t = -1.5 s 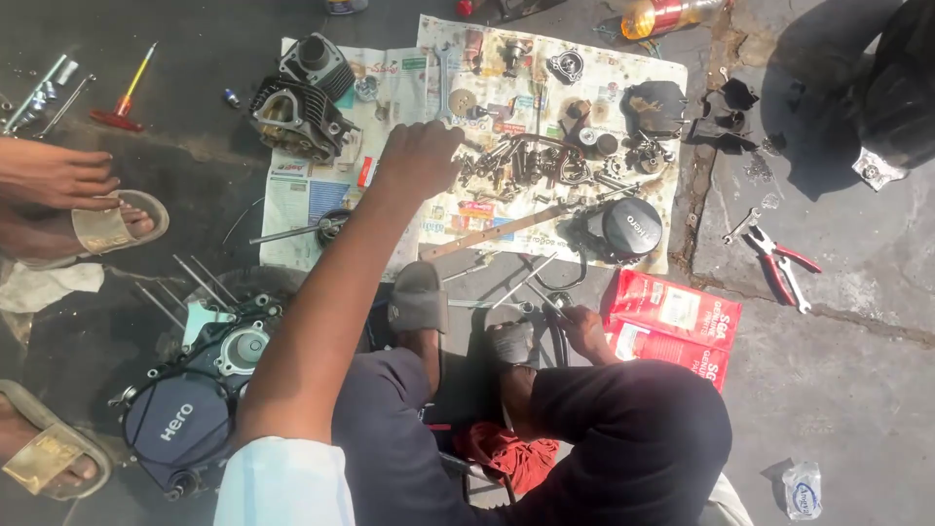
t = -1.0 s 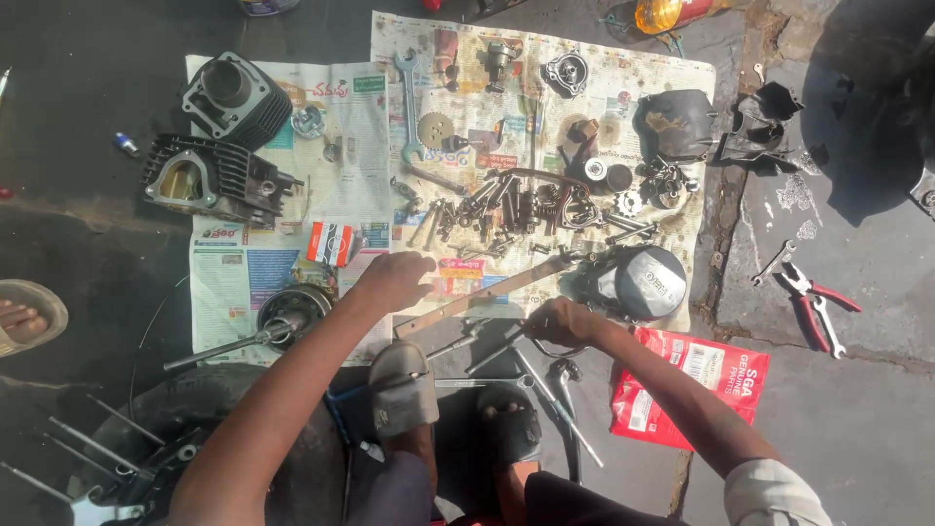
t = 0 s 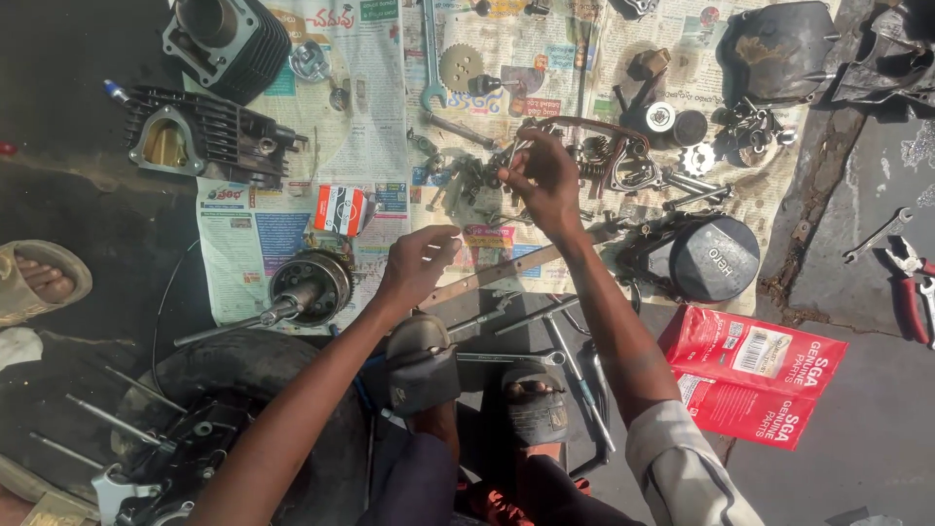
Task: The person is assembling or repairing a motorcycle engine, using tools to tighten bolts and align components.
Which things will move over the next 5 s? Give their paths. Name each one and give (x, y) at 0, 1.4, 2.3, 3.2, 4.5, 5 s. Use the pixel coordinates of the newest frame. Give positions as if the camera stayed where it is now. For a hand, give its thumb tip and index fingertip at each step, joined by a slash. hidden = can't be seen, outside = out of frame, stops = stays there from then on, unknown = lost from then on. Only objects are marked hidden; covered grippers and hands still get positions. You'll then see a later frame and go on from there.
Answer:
steel T-handle socket wrench: (546, 311) (546, 311) (546, 311) (546, 311) (546, 311) (493, 274)
small steel bolt: (451, 240) (469, 268) (407, 305) outside (88, 510) hidden
left hand: (459, 246)/(458, 234) (463, 264)/(464, 253) (384, 332)/(385, 313) outside (73, 519)/(62, 511) (12, 459)/(20, 442)
right hand: (500, 173)/(516, 137) (470, 279)/(470, 259) (443, 307)/(439, 295) (449, 332)/(437, 309) (446, 281)/(425, 250) (458, 289)/(451, 281)

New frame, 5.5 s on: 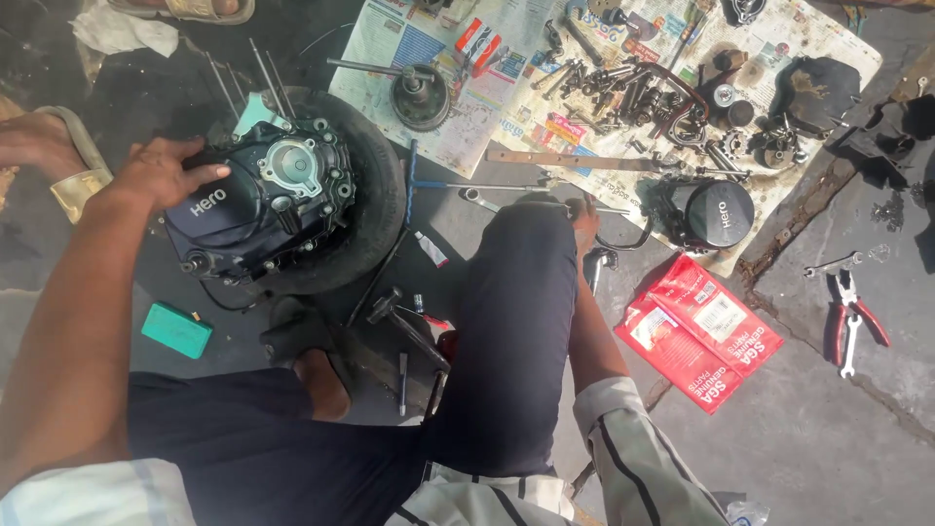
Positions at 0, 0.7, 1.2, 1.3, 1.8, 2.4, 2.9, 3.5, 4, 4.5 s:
steel T-handle socket wrench: (590, 210) (638, 158) outside outside (87, 126) (64, 177) (48, 197) outside (91, 184) outside
left hand: (233, 168)/(207, 136) (283, 150)/(203, 92) (283, 167)/(240, 121) (285, 172)/(242, 126) (267, 133)/(261, 125) (216, 153)/(201, 132) (183, 145)/(184, 142) (155, 120)/(155, 120) (213, 131)/(205, 120) (184, 126)/(174, 117)
right hand: (596, 261)/(611, 252) (635, 126)/(649, 109) outside outside/(1, 26) outside (94, 197)/(86, 189) (85, 184)/(84, 172) outside (43, 204)/(40, 125) (54, 204)/(33, 210)

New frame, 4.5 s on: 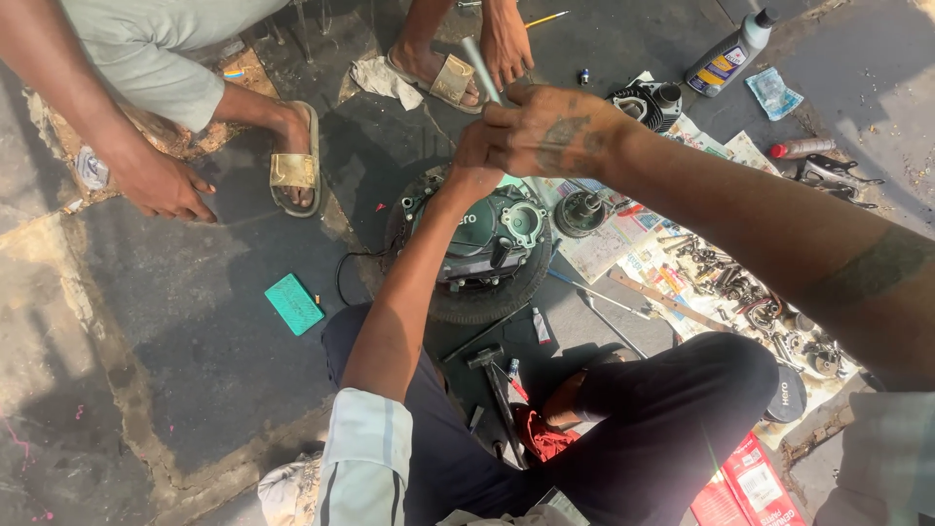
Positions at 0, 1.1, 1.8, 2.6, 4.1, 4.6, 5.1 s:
steel T-handle socket wrench: (503, 117) (529, 144) (516, 139) (518, 120) (548, 131) (515, 127) (535, 125)
left hand: (521, 145)/(512, 139) (524, 157)/(521, 160) (520, 152)/(514, 147) (502, 197)/(483, 183) (509, 209)/(481, 176) (494, 206)/(472, 168) (567, 158)/(522, 133)
right hand: (520, 144)/(503, 143) (515, 149)/(535, 130) (519, 140)/(516, 118) (536, 130)/(522, 122) (516, 152)/(536, 124) (506, 142)/(521, 123) (525, 131)/(523, 99)

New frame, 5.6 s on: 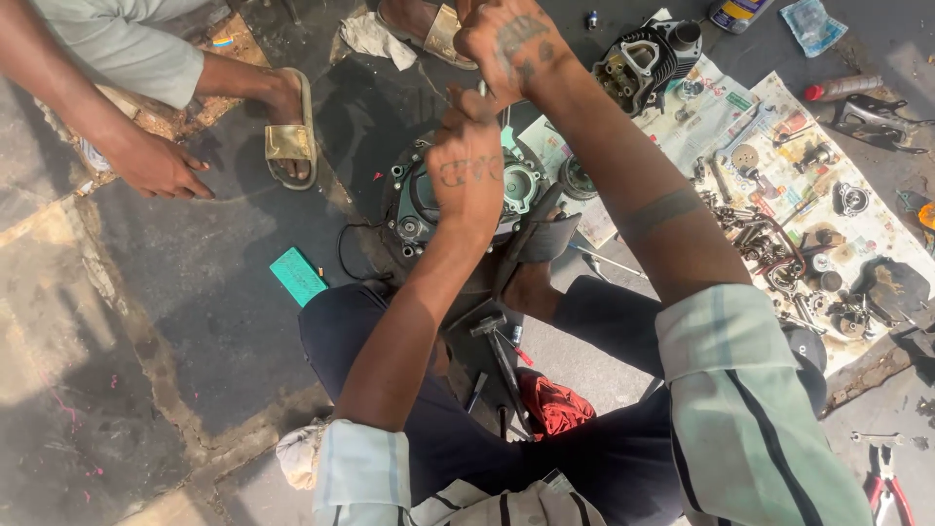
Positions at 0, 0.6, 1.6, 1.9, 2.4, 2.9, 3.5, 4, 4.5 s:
steel T-handle socket wrench: (484, 85) (464, 85) (461, 124) (454, 105) (418, 94) (408, 140) (409, 129) (405, 122) (418, 124)
left hand: (463, 113)/(445, 95) (447, 112)/(447, 94) (440, 157)/(446, 142) (438, 160)/(443, 146) (356, 113)/(378, 107) (368, 73)/(353, 114) (370, 76)/(353, 98) (398, 53)/(393, 65) unknown
right hand: (467, 94)/(476, 54) (454, 70)/(471, 35) (449, 144)/(445, 140) (453, 112)/(441, 119) (416, 115)/(430, 97) (394, 153)/(438, 122) (446, 168)/(412, 155) (445, 182)/(407, 151) (442, 206)/(413, 152)

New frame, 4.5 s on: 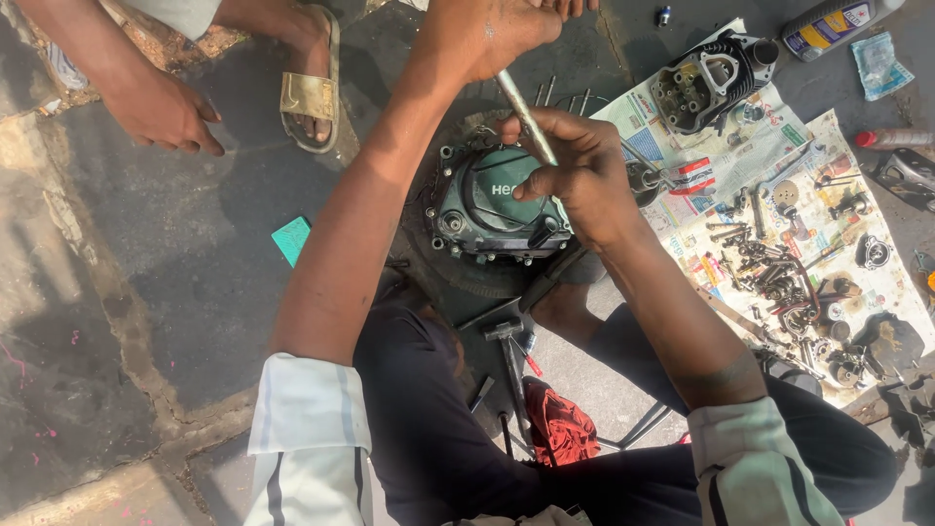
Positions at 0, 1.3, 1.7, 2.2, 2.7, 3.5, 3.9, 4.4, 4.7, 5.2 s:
steel T-handle socket wrench: (511, 94) (527, 116) (544, 29) (504, 109) (480, 126) (494, 107) (503, 125) (490, 117) (483, 111) (494, 95)
right hand: (512, 201)/(496, 127) (519, 143)/(512, 137) (512, 96)/(531, 68) (532, 56)/outside (448, 141)/(466, 115) (451, 140)/(466, 121) (481, 138)/(486, 102) (495, 109)/(491, 84) (474, 108)/(485, 83) (476, 108)/(497, 78)

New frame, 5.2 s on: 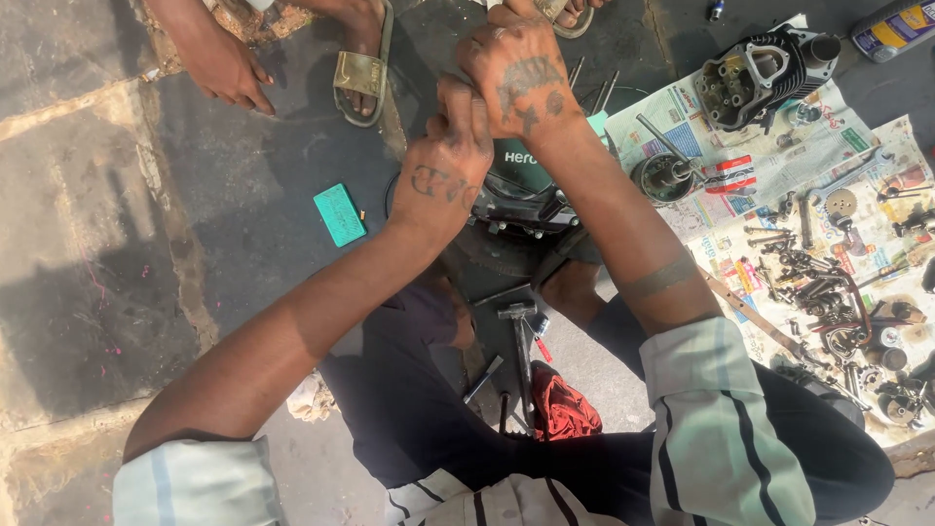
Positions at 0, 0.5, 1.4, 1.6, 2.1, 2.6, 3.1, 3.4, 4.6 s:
steel T-handle socket wrench: (479, 95) (529, 110) (498, 162) (494, 109) (463, 125) (484, 147) (492, 162) (490, 161) (470, 192)
left hand: (447, 137)/(449, 96) (470, 186)/(446, 111) (488, 177)/(492, 165) (491, 184)/(476, 142) (477, 162)/(477, 145) (492, 166)/(486, 168) (490, 180)/(492, 177) (481, 188)/(480, 166) (451, 163)/(404, 152)
right hand: (463, 106)/(485, 79) (498, 132)/(501, 107) (477, 181)/(466, 178) (468, 154)/(477, 120) (433, 150)/(438, 69) (468, 173)/(511, 155) (514, 183)/(474, 143) (503, 193)/(504, 158) (512, 213)/(480, 213)

